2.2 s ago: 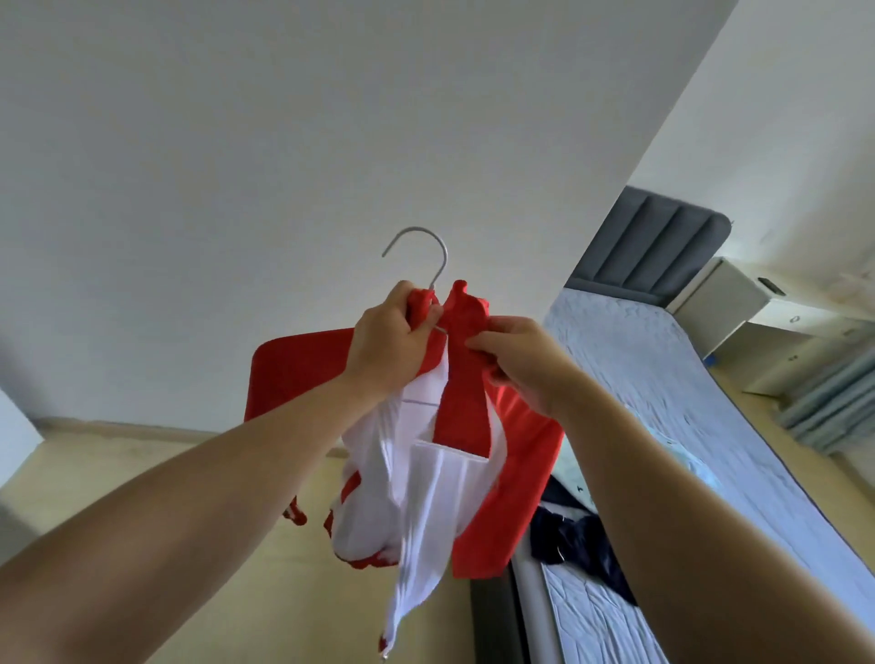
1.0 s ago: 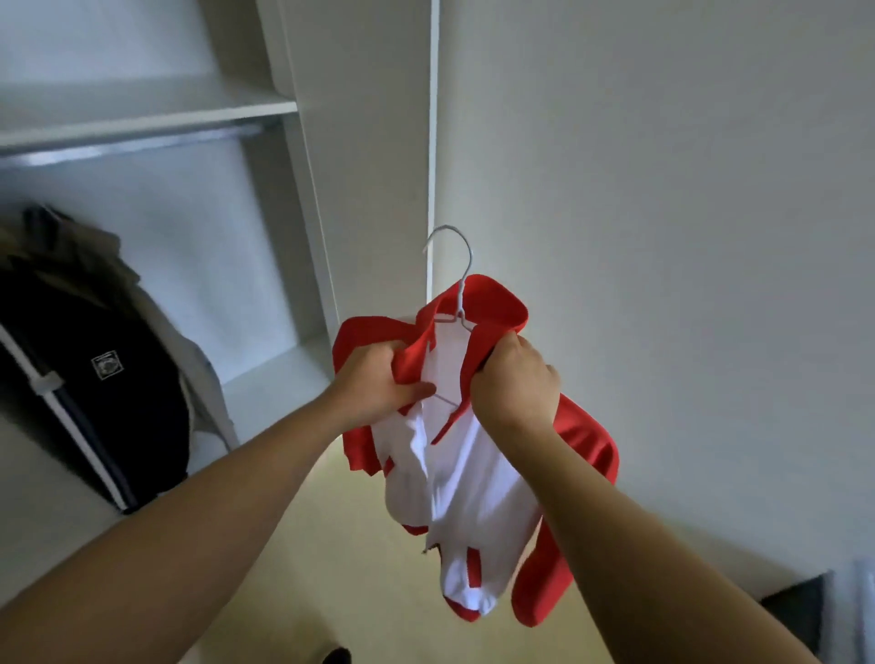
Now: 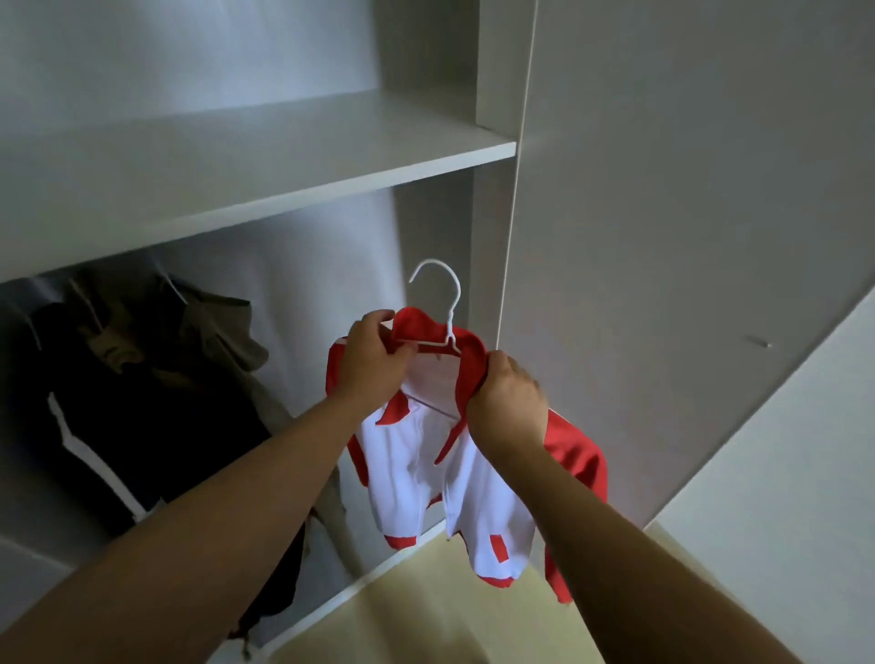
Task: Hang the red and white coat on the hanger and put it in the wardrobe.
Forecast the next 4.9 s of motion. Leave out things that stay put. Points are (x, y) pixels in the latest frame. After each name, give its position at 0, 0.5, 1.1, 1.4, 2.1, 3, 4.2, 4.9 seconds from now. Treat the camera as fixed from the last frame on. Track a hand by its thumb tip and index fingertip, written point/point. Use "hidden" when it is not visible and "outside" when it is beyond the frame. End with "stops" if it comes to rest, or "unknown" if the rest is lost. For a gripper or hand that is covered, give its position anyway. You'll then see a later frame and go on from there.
red and white jacket on a white hanger: (448, 459) (422, 380) (434, 337) (433, 340) (411, 338) (395, 326) (397, 315) (421, 326)
left hand: (413, 339)/(396, 316) (376, 282)/(368, 286) (399, 249)/(392, 248) (390, 245)/(386, 247) (363, 240)/(370, 233) (350, 240)/(353, 227) (369, 360)/(363, 357) (375, 418)/(374, 424)
right hand: (485, 364)/(489, 375) (446, 312)/(449, 321) (457, 267)/(460, 282) (452, 258)/(458, 267) (435, 244)/(435, 237) (404, 229)/(403, 224) (384, 380)/(384, 375) (411, 446)/(414, 441)

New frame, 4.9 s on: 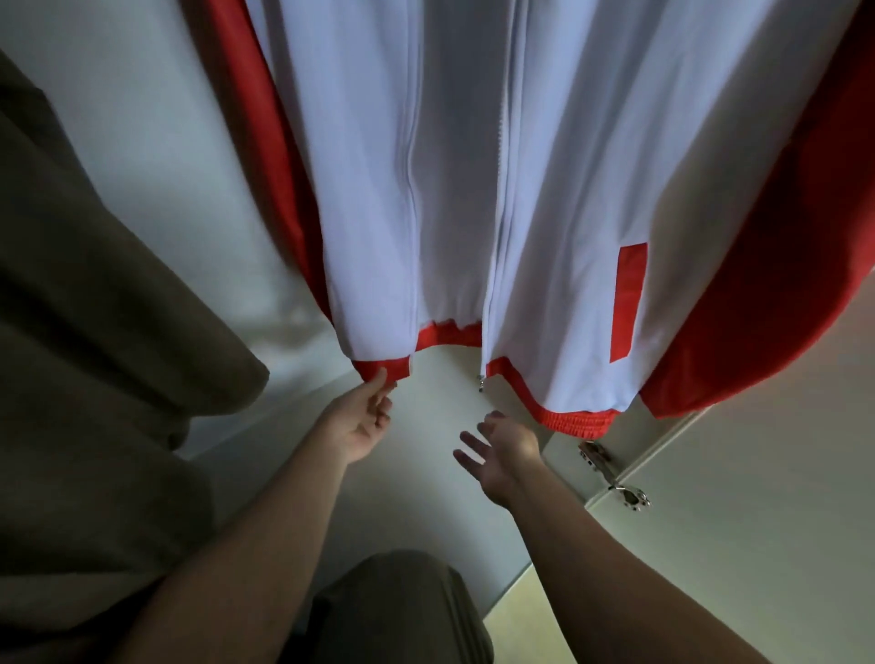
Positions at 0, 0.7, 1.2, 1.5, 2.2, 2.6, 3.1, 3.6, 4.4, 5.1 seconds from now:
red and white jacket on a white hanger: (506, 137) (477, 203) (472, 240) (467, 255) (459, 252) (455, 251) (452, 257) (451, 258) (446, 264) (445, 263)
left hand: (391, 370)/(389, 385) (423, 395)/(412, 387) (448, 400)/(444, 404) (448, 395)/(444, 401) (445, 395)/(442, 407) (450, 384)/(449, 399) (450, 384)/(445, 404) (449, 385)/(442, 408) (447, 392)/(434, 388) (442, 389)/(441, 383)
right hand: (484, 429)/(483, 416) (464, 367)/(459, 365) (481, 404)/(475, 398) (470, 399)/(470, 397) (469, 393)/(467, 389) (469, 396)/(470, 396) (462, 397)/(460, 395) (460, 394)/(458, 395) (454, 400)/(454, 402) (447, 403)/(454, 421)

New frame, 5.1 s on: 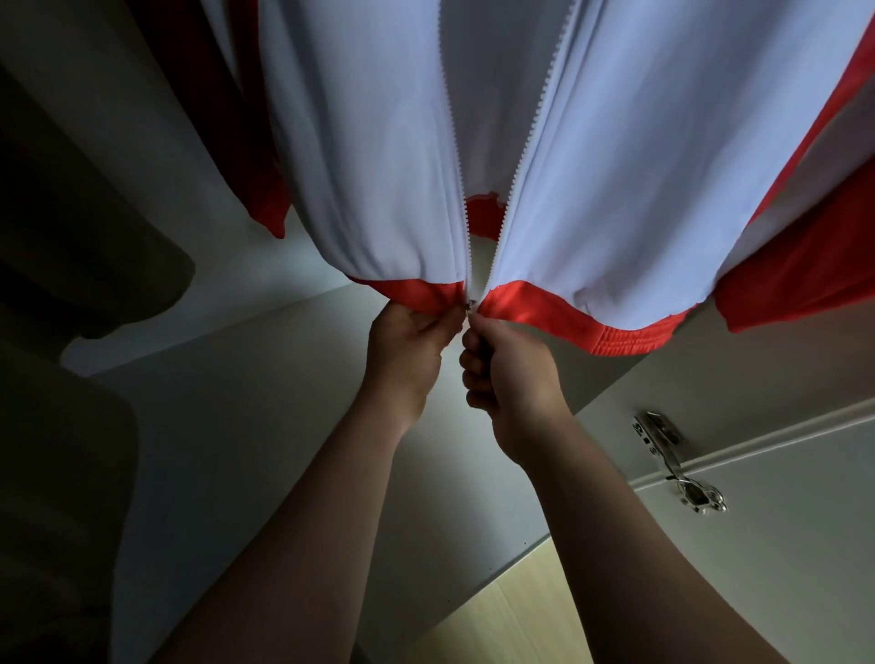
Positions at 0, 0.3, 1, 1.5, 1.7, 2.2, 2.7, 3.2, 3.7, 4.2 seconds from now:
red and white jacket on a white hanger: (503, 96) (504, 95) outside outside hidden hidden hidden hidden hidden hidden
left hand: (464, 304)/(463, 297) (460, 295)/(448, 300) (446, 287)/(370, 317) (454, 218)/(450, 225) (502, 103)/(518, 100) outside/(545, 9) outside unknown
right hand: (468, 326)/(476, 351) (482, 273)/(481, 320) (511, 194)/(547, 251) (516, 117)/(542, 133) outside unknown

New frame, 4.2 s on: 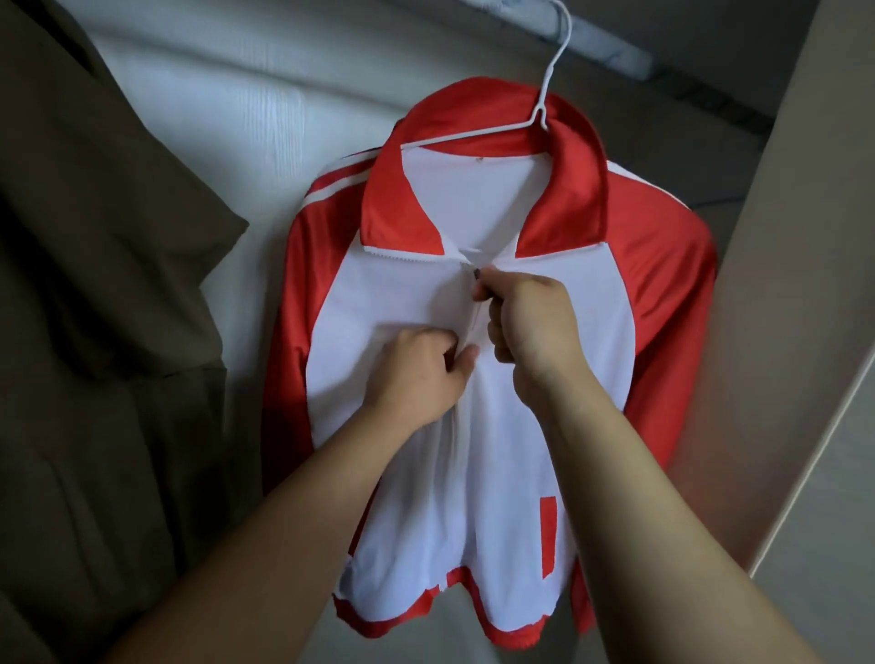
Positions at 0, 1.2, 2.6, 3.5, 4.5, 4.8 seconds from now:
red and white jacket on a white hanger: (479, 376) (487, 355) (483, 345) (480, 344) (469, 336) (475, 325)
left hand: (474, 344)/(440, 372) (395, 191)/(393, 219) (439, 134)/(396, 154) (344, 141)/(330, 191) (358, 167)/(363, 155) (411, 142)/(413, 148)
right hand: (483, 288)/(484, 308) (559, 153)/(536, 222) (588, 151)/(573, 161) (627, 169)/(629, 211) (603, 187)/(590, 189) (603, 183)/(591, 172)

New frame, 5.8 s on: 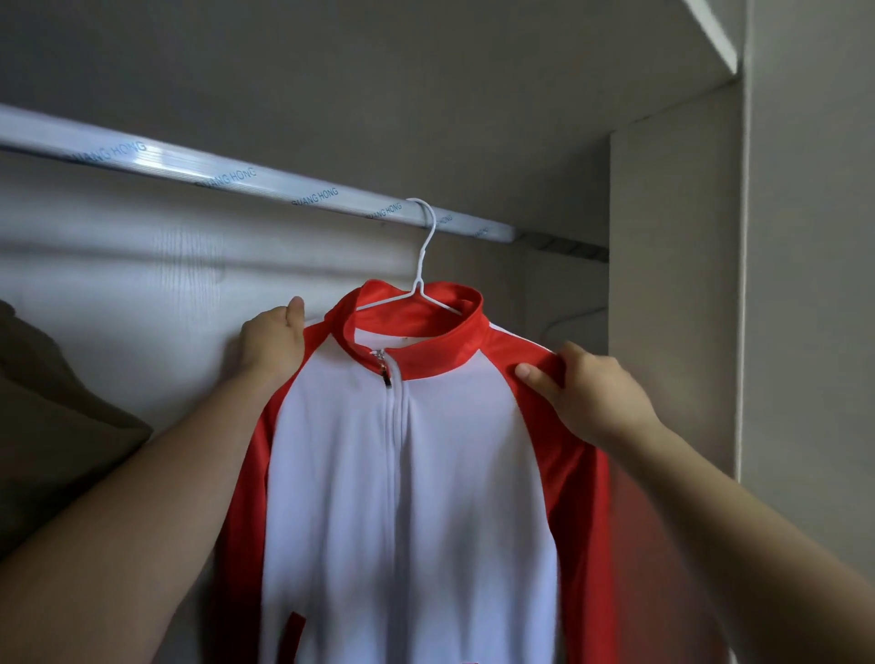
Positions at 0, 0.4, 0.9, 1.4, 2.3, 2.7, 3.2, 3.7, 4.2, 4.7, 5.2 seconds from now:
red and white jacket on a white hanger: (413, 486) (426, 489) (433, 500) (426, 497) (435, 485) (429, 469) (434, 455) (436, 474) stops
left hand: (288, 301)/(289, 331) (285, 319)/(285, 334) (291, 336)/(285, 331) (284, 327)/(280, 331) (336, 264)/(341, 312) (335, 322)/(333, 320) (340, 280)/(342, 274) (340, 330)/(344, 331) (340, 287)/(320, 325) (250, 315)/(261, 366) (238, 346)/(255, 386)
right hand: (519, 366)/(565, 381) (562, 358)/(595, 379) (606, 394)/(602, 365) (610, 393)/(579, 363) (541, 363)/(553, 293) (478, 301)/(471, 314) (491, 253)/(475, 257) (483, 303)/(493, 321) (501, 298)/(518, 325) (538, 318)/(548, 342) (524, 317)/(539, 337)

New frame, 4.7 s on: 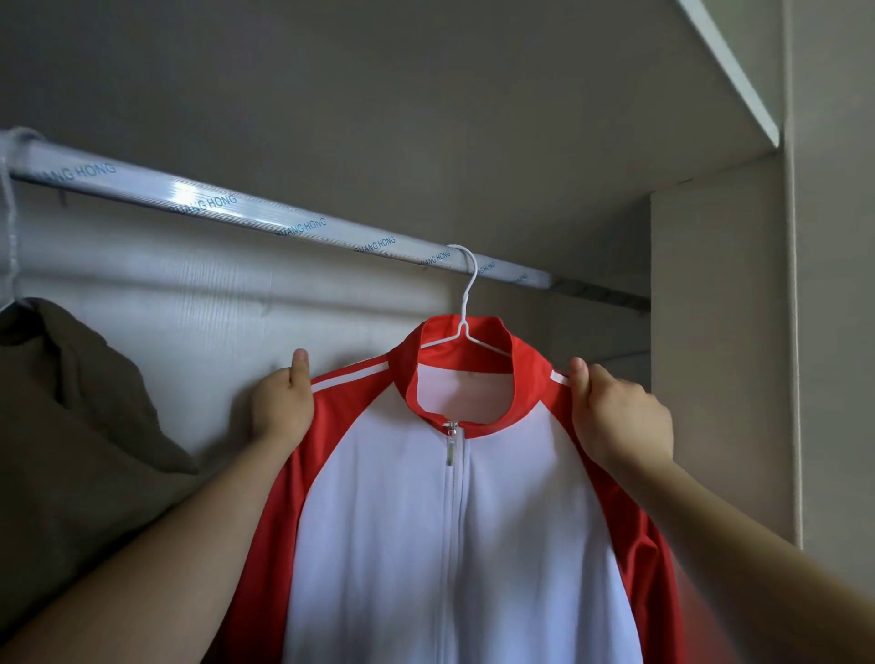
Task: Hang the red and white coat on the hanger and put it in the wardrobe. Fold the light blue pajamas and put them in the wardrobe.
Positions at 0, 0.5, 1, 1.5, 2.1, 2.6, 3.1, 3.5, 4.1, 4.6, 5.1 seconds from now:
red and white jacket on a white hanger: (458, 527) (460, 521) (453, 525) (383, 540) outside outside outside hidden hidden hidden hidden
left hand: (297, 350)/(303, 400) (280, 379)/(291, 419) (430, 294)/(428, 326) (349, 268)/(350, 283) (302, 280)/(308, 302) (680, 386)/(660, 371) unknown
right hand: (581, 366)/(588, 390) (569, 365)/(579, 384) (548, 379)/(581, 397) (429, 369)/(477, 404) (384, 399)/(425, 430) (697, 265)/(795, 298) unknown

